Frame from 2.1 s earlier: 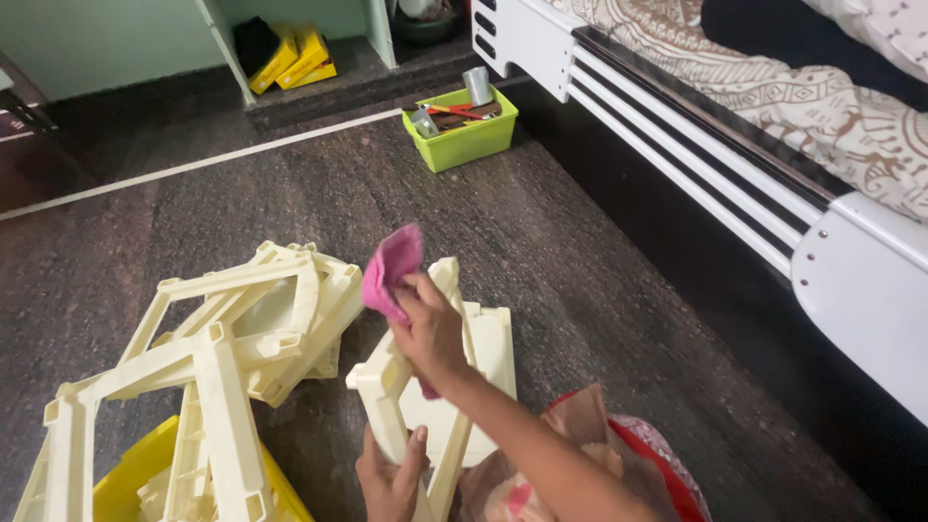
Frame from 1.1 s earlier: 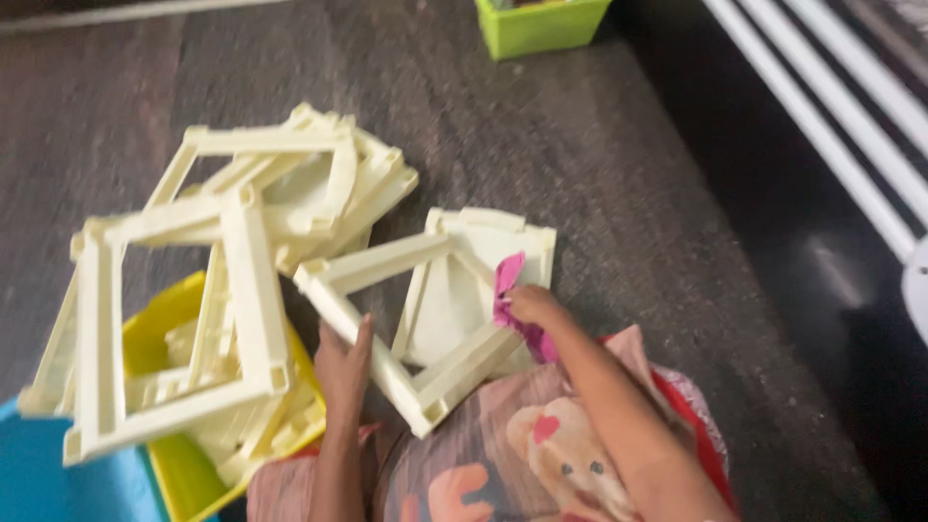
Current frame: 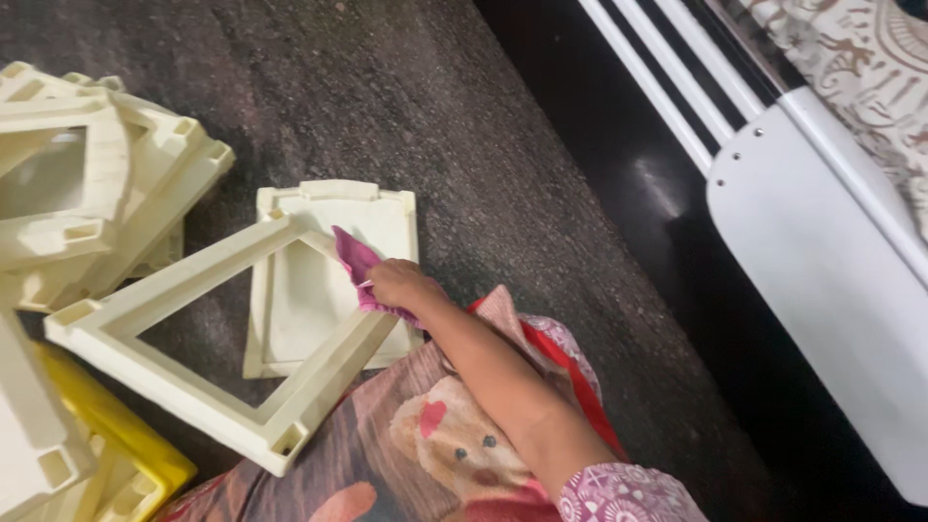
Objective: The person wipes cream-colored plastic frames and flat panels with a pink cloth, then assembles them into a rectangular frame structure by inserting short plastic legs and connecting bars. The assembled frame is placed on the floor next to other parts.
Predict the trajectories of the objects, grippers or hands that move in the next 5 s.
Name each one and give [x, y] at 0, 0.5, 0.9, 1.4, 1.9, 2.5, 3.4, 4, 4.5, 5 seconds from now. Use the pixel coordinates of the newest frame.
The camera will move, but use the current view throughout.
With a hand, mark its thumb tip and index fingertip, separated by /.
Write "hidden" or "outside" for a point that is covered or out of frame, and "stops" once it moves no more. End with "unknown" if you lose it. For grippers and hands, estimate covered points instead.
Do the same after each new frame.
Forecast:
pink cloth: [362, 273] [370, 267] [344, 272] [346, 275] [326, 239] [314, 238] [325, 231] [331, 230] [320, 295] [276, 309]
cream plastic frame: [229, 336] [238, 328] [268, 321] [276, 309] [298, 311] [293, 313] [290, 311] [283, 308] [273, 303] [275, 289]
left hand: [406, 443]/[381, 398] [387, 447]/[357, 398] [263, 385]/[178, 366] [215, 361]/[189, 346] [217, 354]/[183, 345] [216, 354]/[186, 347] [209, 353]/[171, 349] [207, 353]/[171, 351] [207, 347]/[171, 343] [209, 337]/[167, 337]
right hand: [379, 290]/[374, 291] [380, 270]/[383, 244] [385, 269]/[395, 257] [390, 254]/[400, 242] [382, 260]/[395, 231] [383, 248]/[391, 233] [383, 261]/[386, 242] [371, 257]/[372, 239] [338, 338]/[313, 331] [397, 296]/[394, 293]

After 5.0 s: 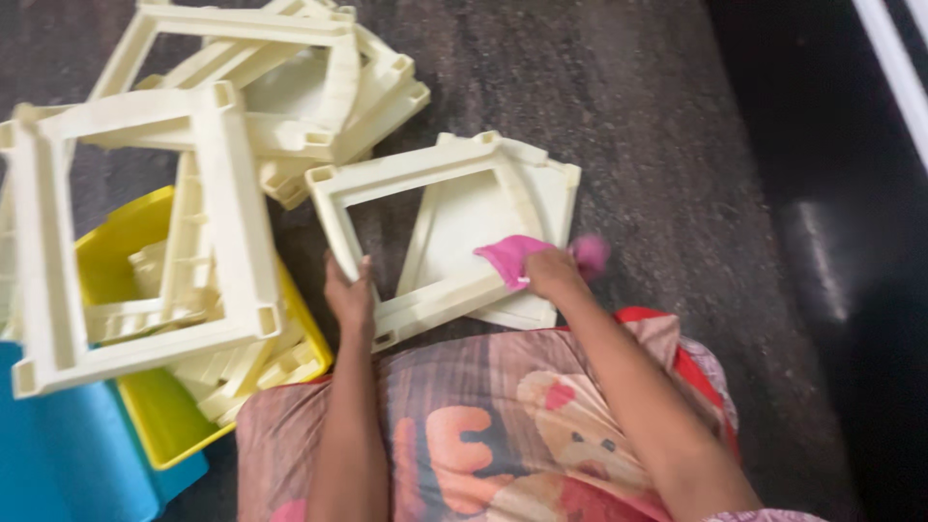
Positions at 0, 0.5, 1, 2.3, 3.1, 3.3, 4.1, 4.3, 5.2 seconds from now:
pink cloth: [522, 258] [528, 262] [593, 273] [607, 285] stops
cream plastic frame: [428, 236] [448, 239] [466, 246] [449, 207] [449, 256] [439, 253] [440, 259] [423, 237] [423, 237]
cream flat plastic panel: [486, 232] [486, 232] [486, 232] [504, 218] [601, 191] [597, 191] [614, 205] [599, 210] [596, 187]
cream plastic frame: [141, 235] [141, 235] [141, 235] [141, 235] [141, 235] [141, 235] [141, 235] [141, 235] [117, 243]
left hand: [367, 261]/[334, 249] [377, 258]/[346, 239] [390, 259]/[357, 235] [369, 253]/[341, 234] [371, 273]/[348, 252] [360, 277]/[342, 262] [378, 272]/[360, 245] [303, 271]/[222, 256] [227, 337]/[156, 316]
right hand: [530, 277]/[526, 273] [540, 244]/[539, 224] [593, 232]/[604, 216] [566, 237]/[562, 244] [565, 227]/[570, 220] [547, 248]/[555, 228] [548, 258]/[561, 231] [531, 259]/[542, 230] [344, 346]/[353, 345]

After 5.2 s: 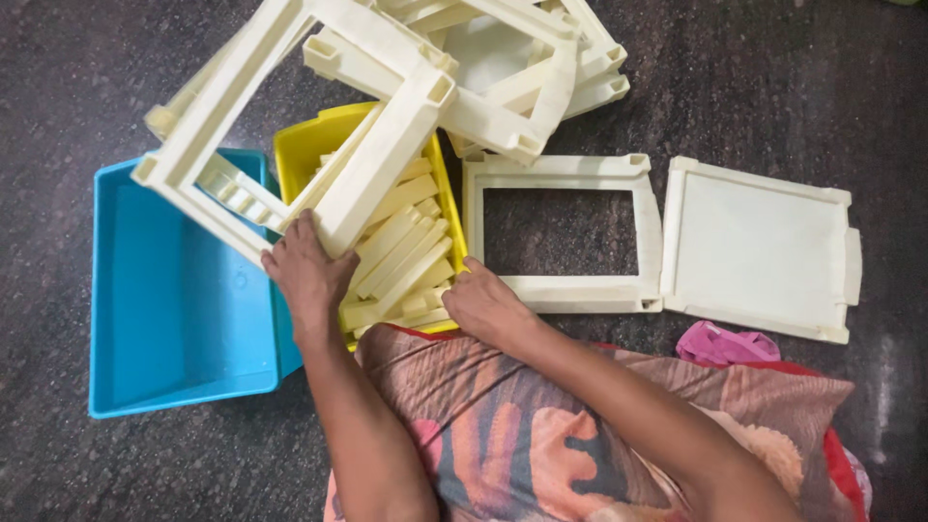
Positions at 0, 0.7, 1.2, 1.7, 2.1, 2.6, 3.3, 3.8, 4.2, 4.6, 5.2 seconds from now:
ribbed cream plastic frame: [276, 128] [288, 123] [309, 89] stops
short cream plastic leg: hidden hidden [425, 277] [614, 199] [608, 222] [682, 284] [674, 288] [639, 280] [649, 282] [652, 281] [674, 292]
short cream plastic leg: hidden hidden [422, 265] [631, 201] [611, 205] [604, 213] [610, 236] [583, 235] [583, 231] [584, 231] [571, 225]
short cream plastic leg: hidden hidden [406, 260] [573, 211] [542, 234] [530, 234] [531, 243] [496, 231] stops
short cream plastic leg: hidden hidden [398, 250] [560, 217] [528, 230] [513, 231] [511, 238] [477, 230] stops
left hand: [355, 256]/[303, 212] [372, 217]/[331, 188] [289, 189]/[286, 174] [606, 242]/[591, 219] [563, 232]/[551, 213] [548, 226]/[539, 213] [544, 235]/[533, 217] [508, 222]/[504, 197] [513, 214]/[505, 193] [510, 217]/[500, 189] [507, 214]/[496, 187]
right hand: [456, 308]/[462, 311] [397, 260]/[374, 231] [442, 286]/[404, 231] [559, 269]/[628, 203] [593, 249]/[594, 225] [665, 303]/[654, 284] [649, 297]/[648, 284] [623, 278]/[626, 272] [621, 271]/[635, 277] [627, 267]/[643, 271] [645, 294]/[662, 259]

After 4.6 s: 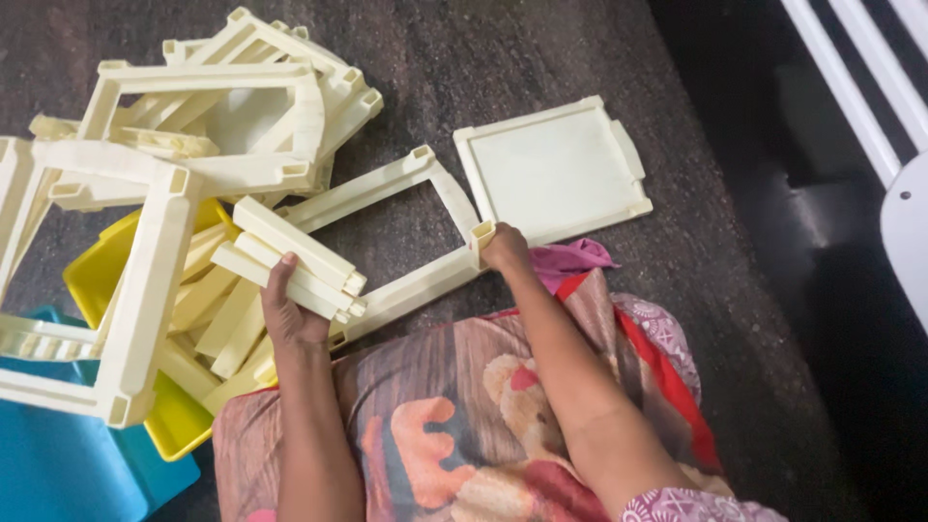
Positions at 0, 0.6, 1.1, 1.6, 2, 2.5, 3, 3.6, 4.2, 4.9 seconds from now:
short cream plastic leg: [483, 242] [486, 244] [466, 250] [466, 234] stops
short cream plastic leg: [299, 245] [299, 243] [325, 228] [395, 116] [427, 111] [411, 127] [415, 131] [404, 113] stops
short cream plastic leg: [297, 273] [300, 270] [338, 259] [352, 263] [354, 259] [355, 261] [354, 265] [352, 260] [353, 278] [335, 322]
short cream plastic leg: [276, 283] [280, 279] [319, 265] [333, 268] [335, 267] [335, 268] [334, 273] [334, 269] [208, 283] [226, 287]
left hand: [288, 258]/[279, 238] [294, 256]/[284, 236] [338, 246]/[326, 229] [352, 248]/[344, 243] [352, 244]/[350, 245] [351, 247]/[352, 246] [349, 250]/[345, 248] [342, 244]/[346, 243] [212, 252]/[206, 249] [218, 257]/[222, 258]
right hand: [469, 240]/[487, 236] [481, 256]/[482, 221] [461, 249]/[480, 212] [421, 177]/[428, 179] [436, 151]/[438, 134] [431, 169]/[433, 151] [431, 174]/[433, 155] [426, 178]/[438, 171] [361, 291]/[359, 276] [353, 331]/[334, 311]

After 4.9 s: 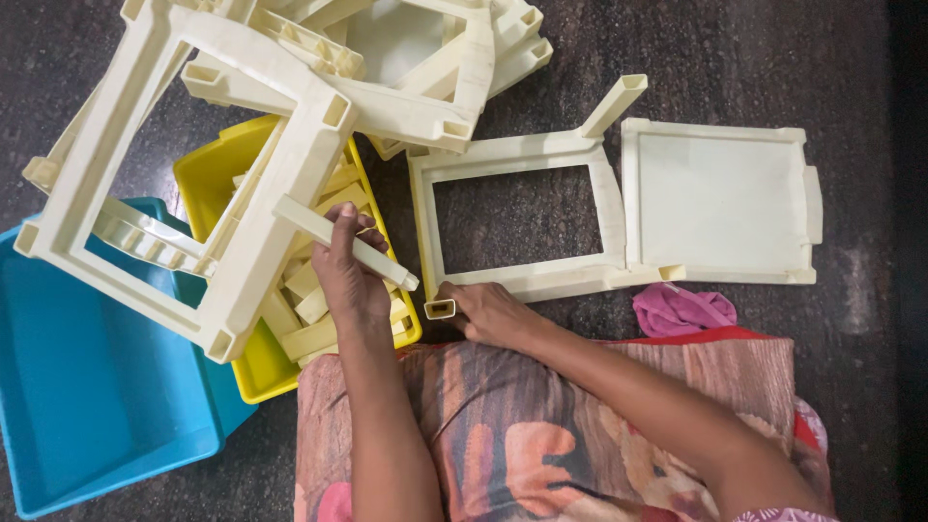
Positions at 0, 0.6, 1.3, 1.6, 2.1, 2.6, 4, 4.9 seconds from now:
cream plastic frame: [518, 220] [518, 220] [527, 223] [554, 231] [556, 229] [551, 232] [549, 239] [558, 250]
cream plastic frame: [186, 171] [186, 171] [186, 171] [186, 171] [186, 171] [186, 171] [186, 171] [199, 187]
short cream plastic leg: [650, 276] [650, 276] [650, 276] [650, 276] [650, 276] [650, 276] [681, 312] [671, 319]
short cream plastic leg: [441, 307] [458, 305] [462, 295] [525, 332] [523, 335] [521, 336] [462, 299] [462, 324]
short cream plastic leg: [347, 244] [447, 217] [552, 237] [552, 248] [469, 187] [462, 181] [478, 164] [478, 164]
left hand: [348, 209]/[348, 207] [475, 215]/[458, 203] [475, 299]/[475, 301] [543, 348]/[527, 329] [552, 353]/[533, 338] [548, 355]/[523, 339] [466, 309]/[464, 286] [314, 246]/[269, 237]
right hand: [454, 319]/[441, 293] [476, 259]/[469, 233] [548, 251]/[550, 232] [548, 261]/[551, 234] [462, 192]/[456, 178] [454, 190]/[450, 177] [640, 301]/[655, 274] [644, 259]/[655, 236]

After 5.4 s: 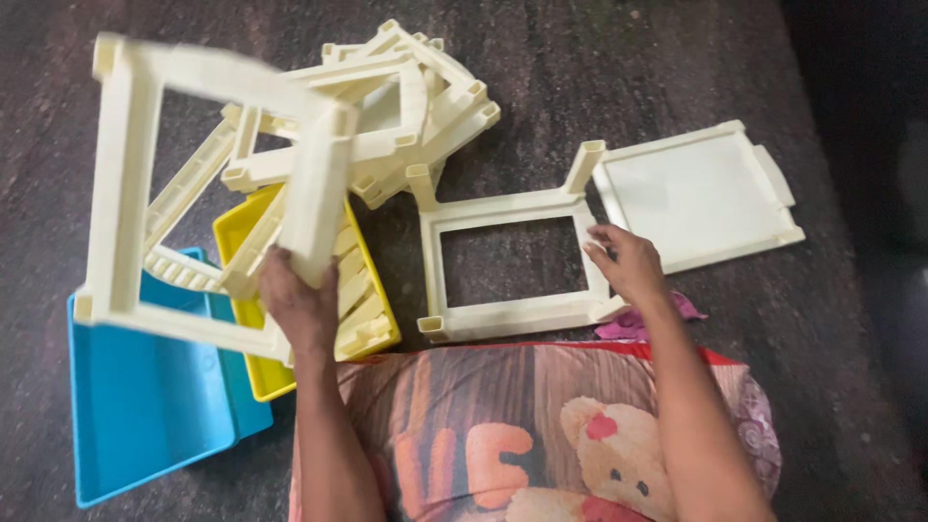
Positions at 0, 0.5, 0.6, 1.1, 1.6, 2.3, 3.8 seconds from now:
cream plastic frame: [218, 200] [518, 218] [519, 231] [520, 228] [521, 232] [525, 225] [523, 219]
left hand: [332, 265]/[286, 252] [528, 330]/[519, 284] [530, 333]/[520, 286] [523, 322]/[514, 276] [527, 326]/[517, 279] [405, 278]/[412, 267] [375, 261]/[391, 264]
right hand: [585, 246]/[592, 230] [649, 243]/[673, 211] [636, 250]/[657, 217] [633, 255]/[653, 224] [633, 255]/[655, 227] [648, 244]/[648, 225] [665, 226]/[657, 209]

